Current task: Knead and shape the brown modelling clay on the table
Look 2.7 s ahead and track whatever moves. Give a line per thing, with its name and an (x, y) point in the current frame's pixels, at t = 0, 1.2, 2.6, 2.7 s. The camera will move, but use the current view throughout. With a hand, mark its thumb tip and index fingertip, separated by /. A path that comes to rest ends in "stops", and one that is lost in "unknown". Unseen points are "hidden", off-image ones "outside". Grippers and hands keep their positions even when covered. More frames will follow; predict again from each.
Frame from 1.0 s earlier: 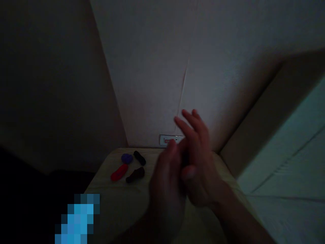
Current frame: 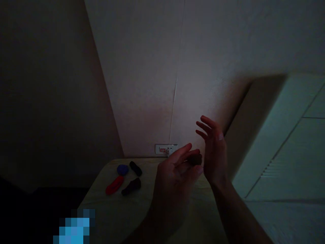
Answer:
brown modelling clay lump: (194, 159) (180, 144) (182, 143) (183, 143)
left hand: (204, 163)/(194, 145) (182, 148)/(178, 138) stops
right hand: (216, 133)/(203, 119) (183, 152)/(182, 137) (182, 152)/(186, 136) (183, 151)/(187, 138)

